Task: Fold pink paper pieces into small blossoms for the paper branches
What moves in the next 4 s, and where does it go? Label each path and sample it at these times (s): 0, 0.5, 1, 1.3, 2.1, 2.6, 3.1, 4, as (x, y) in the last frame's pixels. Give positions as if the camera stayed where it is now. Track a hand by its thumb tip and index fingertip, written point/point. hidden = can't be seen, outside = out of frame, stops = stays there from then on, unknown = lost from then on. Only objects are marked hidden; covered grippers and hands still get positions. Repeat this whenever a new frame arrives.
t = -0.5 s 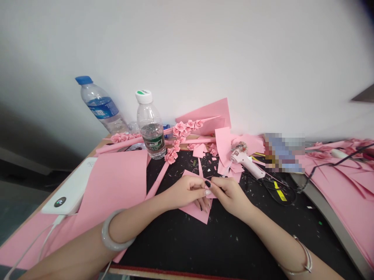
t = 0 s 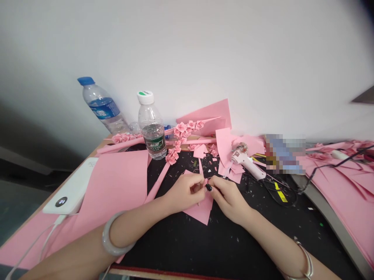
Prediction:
small pink paper piece: (206, 184) (208, 179) (206, 176) (206, 179) (203, 177) (206, 180) (209, 188) (205, 184)
left hand: (205, 189)/(200, 194) (208, 184)/(205, 178) (206, 177)/(212, 176) (207, 177)/(214, 180) (205, 175)/(209, 180) (212, 185)/(211, 192) (214, 194)/(211, 202) (213, 191)/(210, 197)
right hand: (210, 186)/(214, 195) (214, 179)/(219, 191) (215, 179)/(212, 174) (215, 180)/(206, 176) (217, 188)/(202, 179) (215, 181)/(213, 182) (213, 180)/(217, 189) (216, 188)/(205, 188)

